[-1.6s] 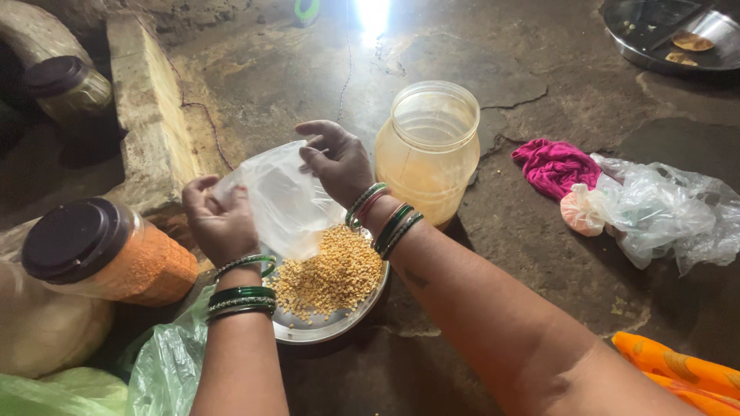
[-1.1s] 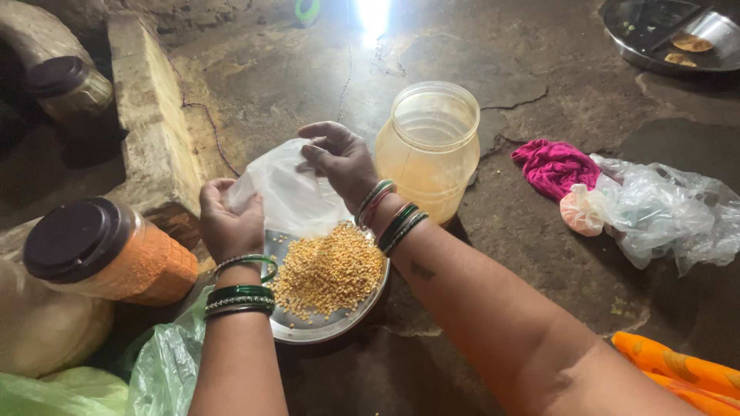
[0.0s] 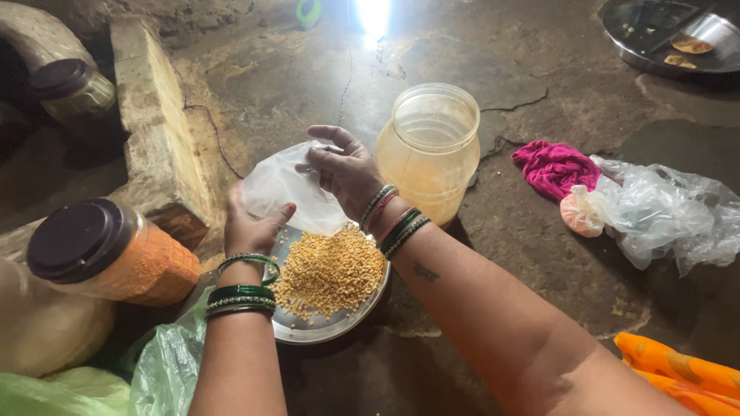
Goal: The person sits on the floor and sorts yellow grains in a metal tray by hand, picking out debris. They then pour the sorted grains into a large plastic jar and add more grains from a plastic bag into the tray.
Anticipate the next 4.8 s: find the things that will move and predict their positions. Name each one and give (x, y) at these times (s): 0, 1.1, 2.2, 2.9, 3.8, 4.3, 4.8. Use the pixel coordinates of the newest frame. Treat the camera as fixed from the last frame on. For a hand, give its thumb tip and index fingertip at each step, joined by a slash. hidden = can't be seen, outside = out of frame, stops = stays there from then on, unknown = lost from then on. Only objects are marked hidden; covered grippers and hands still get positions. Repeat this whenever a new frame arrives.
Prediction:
translucent white plastic bag: (291, 191) (155, 248) (136, 359) stops
round steel tray: (314, 270) (314, 270) (309, 266) (283, 259) stops
yellow grains: (328, 272) (328, 272) (320, 266) (296, 260) (289, 259) stops
left hand: (290, 203)/(242, 186) (112, 261)/(84, 264) (247, 302)/(222, 302) (261, 321)/(237, 330) (279, 295)/(251, 276) (280, 296)/(258, 279) (284, 296)/(251, 281)
right hand: (316, 152)/(312, 133) (329, 194)/(323, 182) (298, 330)/(290, 314) (347, 266)/(320, 262) (333, 276)/(314, 288) (326, 312)/(320, 315) (342, 270)/(325, 274)

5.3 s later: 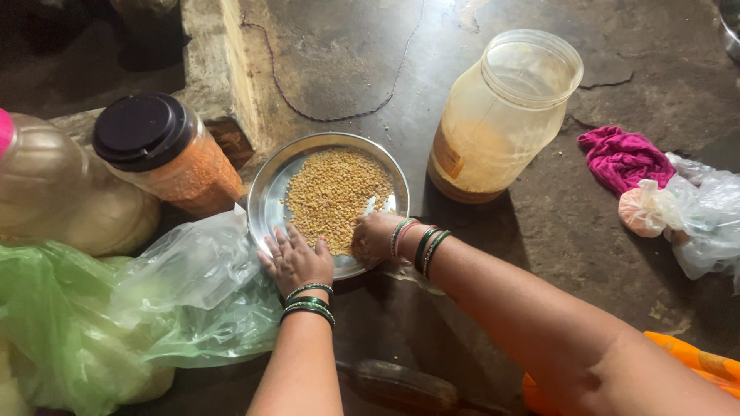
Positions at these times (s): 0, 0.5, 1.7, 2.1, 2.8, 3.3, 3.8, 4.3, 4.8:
left hand: (321, 240)/(284, 223) (317, 244)/(287, 224) (326, 247)/(299, 223) (328, 246)/(300, 221) (328, 245)/(301, 219) (328, 244)/(298, 218) (325, 246)/(296, 221) (328, 244)/(298, 218) (328, 233)/(304, 203)
right hand: (367, 247)/(355, 248) (384, 210)/(358, 216) (368, 231)/(336, 231) (365, 233)/(339, 232) (369, 233)/(345, 232) (374, 233)/(350, 229) (374, 231)/(355, 231) (382, 219)/(366, 221) (378, 223)/(350, 219)

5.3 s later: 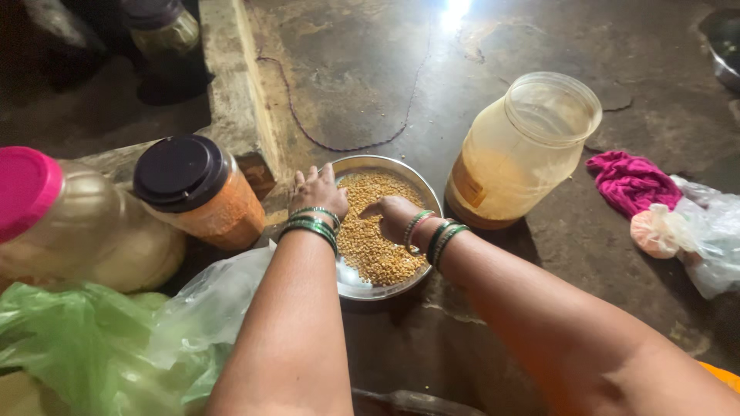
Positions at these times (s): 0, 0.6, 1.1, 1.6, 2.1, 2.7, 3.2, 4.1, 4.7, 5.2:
yellow grains: (379, 229) (398, 236) (388, 232) (369, 227) stops
left hand: (344, 189)/(325, 163) (344, 146)/(312, 147) (360, 185)/(328, 174) (339, 224)/(309, 204) (349, 232)/(323, 211) (347, 248)/(327, 217) (349, 250)/(328, 218) (349, 236)/(314, 216) stops
right hand: (390, 220)/(358, 215) (361, 191)/(366, 183) (403, 203)/(378, 184) (398, 210)/(381, 180) (383, 229)/(367, 195) (407, 210)/(386, 210) (410, 207)/(394, 201) (374, 197)/(354, 194) (389, 193)/(374, 168) (348, 222)/(334, 216)

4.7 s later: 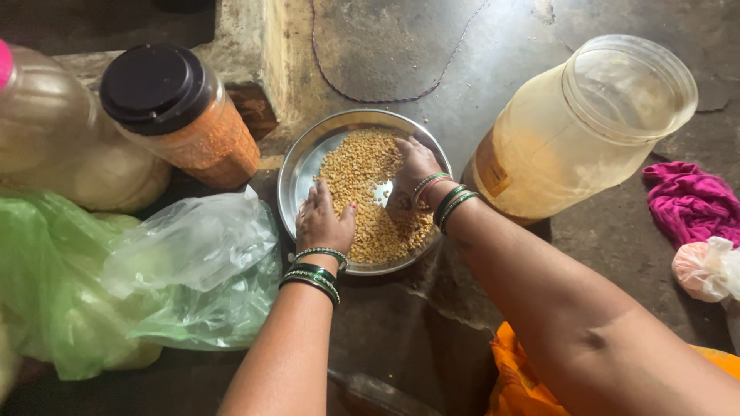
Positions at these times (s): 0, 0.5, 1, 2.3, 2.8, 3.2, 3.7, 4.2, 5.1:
left hand: (352, 204)/(316, 176) (351, 207)/(319, 178) (346, 212)/(320, 178) (345, 213)/(317, 183) (345, 218)/(316, 184) (345, 218)/(316, 184) (344, 221)/(316, 186) (342, 223)/(317, 189) (339, 226)/(317, 188)
right hand: (408, 169)/(398, 137) (356, 191)/(342, 182) (411, 166)/(389, 155) (384, 201)/(365, 201) (411, 170)/(397, 158) (373, 204)/(354, 200) (419, 166)/(401, 152) (382, 192)/(363, 181) (400, 166)/(389, 154)

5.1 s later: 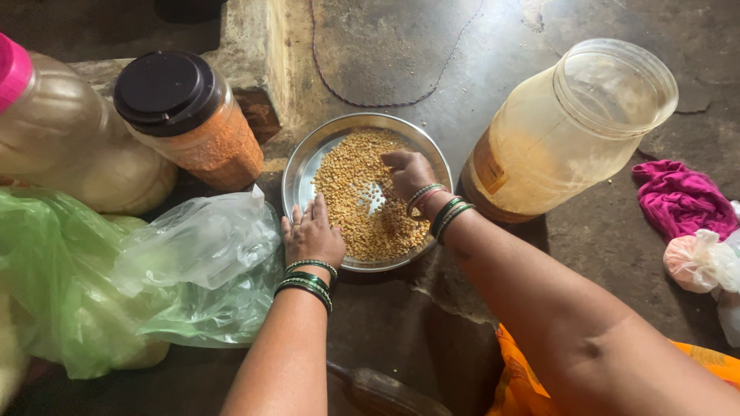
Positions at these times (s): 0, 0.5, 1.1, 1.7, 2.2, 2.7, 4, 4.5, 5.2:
right hand: (396, 170)/(384, 158) (356, 218)/(327, 204) (386, 172)/(371, 149) (345, 195)/(328, 172) (403, 158)/(398, 137) (373, 199)/(356, 192) (385, 198)/(363, 205) (387, 191)/(359, 186) (390, 196)/(367, 177)

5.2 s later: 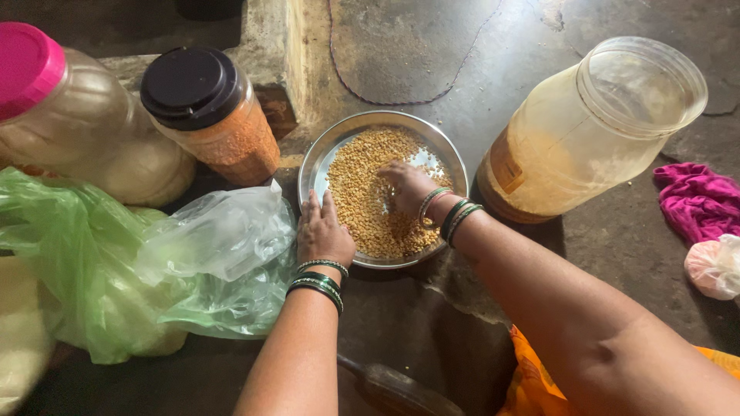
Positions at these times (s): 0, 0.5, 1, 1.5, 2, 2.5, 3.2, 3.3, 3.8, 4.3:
round steel tray: (383, 190) (383, 190) (383, 190) (383, 190) (383, 190) (384, 200) (384, 169) (391, 161) (386, 203) (380, 205)
yellow grains: (385, 193) (384, 195) (386, 196) (382, 207) (383, 203) (382, 206) (381, 177) (388, 169) (386, 208) (376, 204)
left hand: (343, 225)/(322, 188) (342, 228)/(327, 194) (345, 224)/(330, 188) (350, 222)/(331, 187) (344, 223)/(324, 190) (322, 235)/(302, 225) (317, 198)/(297, 191) (319, 187)/(302, 184) (331, 228)/(312, 233) (367, 206)/(329, 189)
right hand: (400, 195)/(378, 176) (414, 193)/(403, 193) (418, 177)/(410, 145) (398, 179)/(393, 144) (387, 207)/(377, 212) (449, 192)/(465, 172) (466, 166)/(469, 157) (471, 160)/(473, 151) (459, 194)/(465, 184) (413, 188)/(431, 171)

